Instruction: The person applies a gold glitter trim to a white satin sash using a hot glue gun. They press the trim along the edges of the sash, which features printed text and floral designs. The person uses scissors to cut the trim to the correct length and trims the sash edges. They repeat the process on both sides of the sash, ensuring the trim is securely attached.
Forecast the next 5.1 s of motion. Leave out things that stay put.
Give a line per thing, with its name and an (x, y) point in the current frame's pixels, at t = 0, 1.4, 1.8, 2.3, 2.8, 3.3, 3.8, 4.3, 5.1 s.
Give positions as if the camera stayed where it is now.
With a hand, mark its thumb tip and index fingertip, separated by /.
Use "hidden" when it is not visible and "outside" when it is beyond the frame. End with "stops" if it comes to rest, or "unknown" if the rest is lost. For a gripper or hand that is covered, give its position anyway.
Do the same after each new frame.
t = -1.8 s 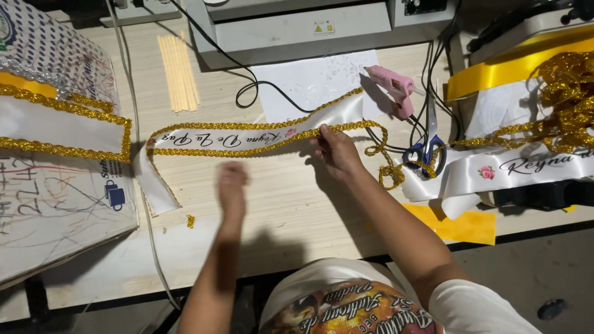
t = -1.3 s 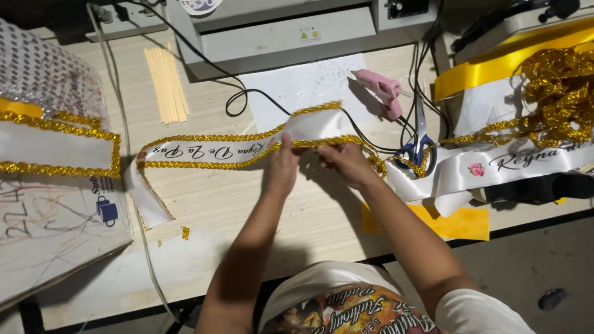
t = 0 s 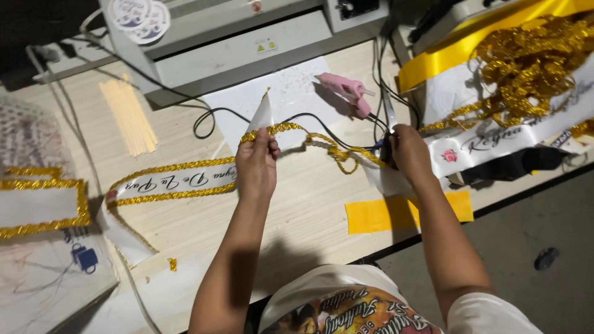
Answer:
white satin sash with gold edging: (209, 176) (198, 170) stops
blue-handled scissors: (392, 130) (423, 138) (309, 199) (285, 172) (279, 174) stops
long gold glitter trim strand: (339, 153) (325, 135) (324, 138) (317, 145) (318, 150) (319, 155) (317, 157) stops
left hand: (261, 131)/(265, 134) (267, 124)/(268, 126) (269, 127)/(270, 125) (268, 120)/(269, 107) (272, 116)/(282, 110) (275, 118)/(278, 112) (277, 119)/(280, 111) (277, 120)/(283, 119) (282, 121)/(290, 121)
right hand: (392, 137)/(395, 129) (417, 170)/(398, 137) (341, 242)/(303, 196) (314, 210)/(283, 161) (316, 207)/(281, 159) (314, 205)/(284, 157) (315, 205)/(284, 156) (310, 202)/(283, 158) (313, 200)/(284, 158)

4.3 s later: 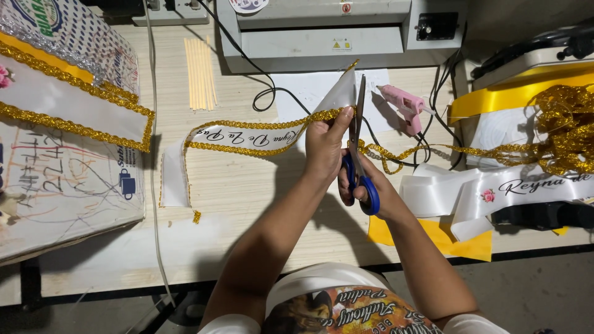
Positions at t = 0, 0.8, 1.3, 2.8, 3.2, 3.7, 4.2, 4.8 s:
white satin sash with gold edging: (263, 139) (265, 137) (266, 139) (267, 143) (267, 143) (299, 147) (301, 100) (308, 154)
blue-handled scissors: (355, 152) (358, 152) (361, 152) (388, 151) (454, 162) (448, 166) stops
long gold glitter trim strand: (383, 152) (384, 152) (385, 153) (373, 137) stops
left hand: (348, 112)/(352, 113) (353, 114)/(357, 118) (355, 115)/(359, 115) (345, 116)/(346, 120) (347, 121)/(347, 122) (440, 143)/(443, 145) outside (142, 150)/(172, 134)
right hand: (362, 193)/(340, 150) (365, 192)/(340, 150) (370, 190)/(339, 149) (375, 181)/(376, 147) (439, 184)/(465, 164) (300, 171)/(329, 132) (351, 129)/(340, 119) (390, 176)/(388, 173)

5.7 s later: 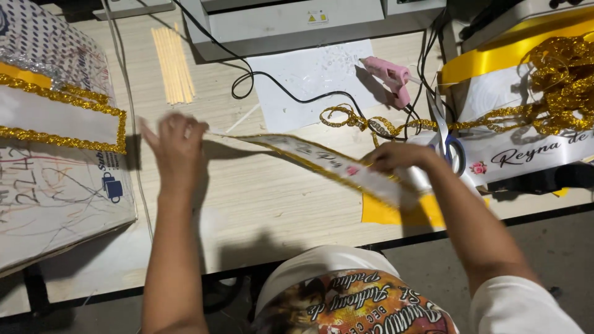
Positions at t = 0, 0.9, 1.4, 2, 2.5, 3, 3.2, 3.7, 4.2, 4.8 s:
white satin sash with gold edging: (302, 151) (411, 133) (354, 173) (342, 173) (342, 167) (356, 153) (354, 154) (351, 158) stops
short piece of gold trim: (369, 191) (369, 191) (369, 191) (369, 191) (369, 191) (369, 191) (369, 191) (369, 191) (348, 166) (349, 161)
left hand: (192, 138)/(210, 129) (292, 158)/(296, 149) (252, 157)/(260, 153) (254, 145)/(257, 145) (240, 147)/(242, 144) (274, 146)/(274, 132) (356, 185)/(350, 189) (341, 161)/(342, 159) (348, 180)/(348, 164) (334, 151)/(335, 146)
right hand: (373, 171)/(367, 169) (535, 103)/(519, 98) (444, 186)/(436, 184) (378, 154)/(376, 149) (413, 178)/(414, 181) (426, 154)/(423, 148) (428, 152)/(421, 147) (378, 179)/(386, 173) (351, 169)/(354, 166) (362, 157)/(358, 156)

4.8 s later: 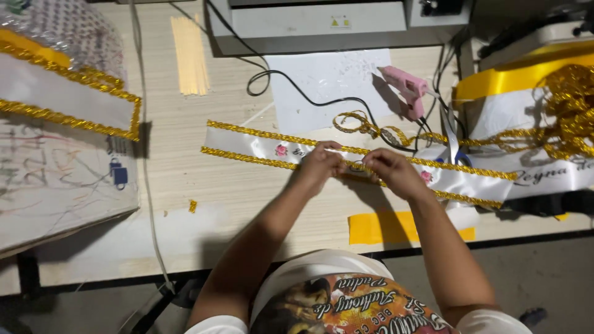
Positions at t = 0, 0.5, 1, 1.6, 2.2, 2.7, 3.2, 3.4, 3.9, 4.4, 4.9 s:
white satin sash with gold edging: (355, 161) (355, 161) (355, 161) (355, 161) (355, 161) (355, 161) (355, 161) (355, 161) (348, 164) (344, 167) (330, 164)
pink hot glue gun: (407, 87) (407, 87) (407, 87) (407, 87) (407, 87) (407, 87) (407, 87) (407, 87) (402, 77) (400, 58) (220, 111)
short piece of gold trim: (355, 167) (260, 156) (194, 140) (203, 137) (200, 136) (204, 136) (192, 148) (207, 141) hidden hidden hidden
left hand: (340, 156)/(341, 151) (256, 159)/(255, 154) (199, 148)/(200, 146) (208, 148)/(207, 148) (206, 147)/(203, 152) (210, 147)/(204, 150) (204, 153)/(192, 142) (215, 150)/(214, 144) (217, 164)/(213, 159) (217, 167)/(213, 163) (216, 168)/(212, 166)
right hand: (367, 164)/(364, 163) (271, 146)/(268, 149) (202, 128)/(204, 130) (215, 121)/(216, 120) (211, 121)/(215, 117) (211, 121)/(216, 115) (213, 145)/(210, 141) (298, 131)/(297, 117) (399, 95)/(413, 85) (395, 76)/(400, 61) (239, 115)/(245, 115)

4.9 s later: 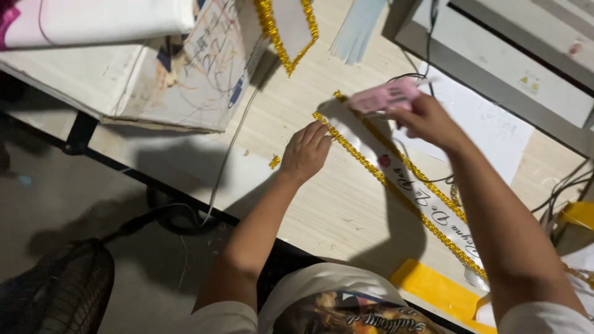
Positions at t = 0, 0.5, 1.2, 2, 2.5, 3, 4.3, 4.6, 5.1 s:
white satin sash with gold edging: (422, 199) (422, 196) (422, 197) (421, 196) (421, 196) (426, 198) (395, 179) stops
pink hot glue gun: (388, 97) (348, 97) (345, 97) (360, 85) (369, 77) (410, 89) (529, 155) stops
left hand: (328, 141)/(326, 138) (329, 141)/(326, 138) (329, 141)/(327, 139) (330, 141)/(327, 138) (329, 142)/(327, 139) (329, 141)/(328, 138) (322, 113)/(322, 112) (308, 111)/(309, 109) (307, 114)/(303, 113)
right hand: (392, 110)/(390, 111) (351, 109)/(359, 105) (348, 110)/(357, 106) (363, 98)/(375, 98) (371, 92)/(386, 96) (402, 108)/(407, 96) (335, 97)/(333, 97) (335, 87)/(334, 88) (329, 96)/(331, 92)

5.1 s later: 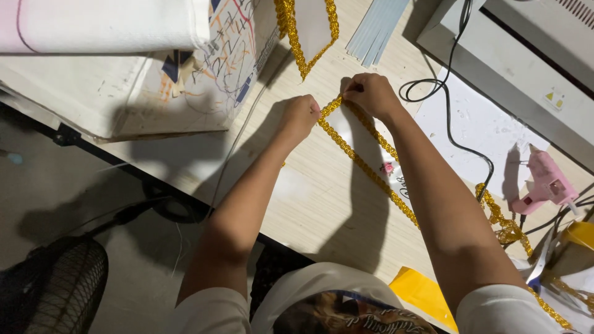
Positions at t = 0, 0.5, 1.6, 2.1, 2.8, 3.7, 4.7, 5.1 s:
white satin sash with gold edging: (404, 190) (404, 190) (392, 181) (397, 190) (390, 183) (392, 196) (391, 171) (408, 177)
short piece of gold trim: (330, 107) (330, 107) (334, 107) (341, 108) (337, 111) (333, 115) (332, 95) (324, 101)
left hand: (320, 114)/(316, 113) (319, 114)/(316, 113) (315, 131)/(321, 120) (319, 129)/(324, 122) (317, 131)/(324, 121) (318, 126)/(306, 134) (318, 124)/(322, 117) (315, 121)/(319, 108)
right hand: (346, 97)/(348, 94) (346, 97)/(348, 92) (357, 108)/(350, 96) (362, 104)/(360, 97) (360, 111)/(350, 103) (350, 113)/(361, 93) (359, 86)/(357, 80) (332, 101)/(339, 93)

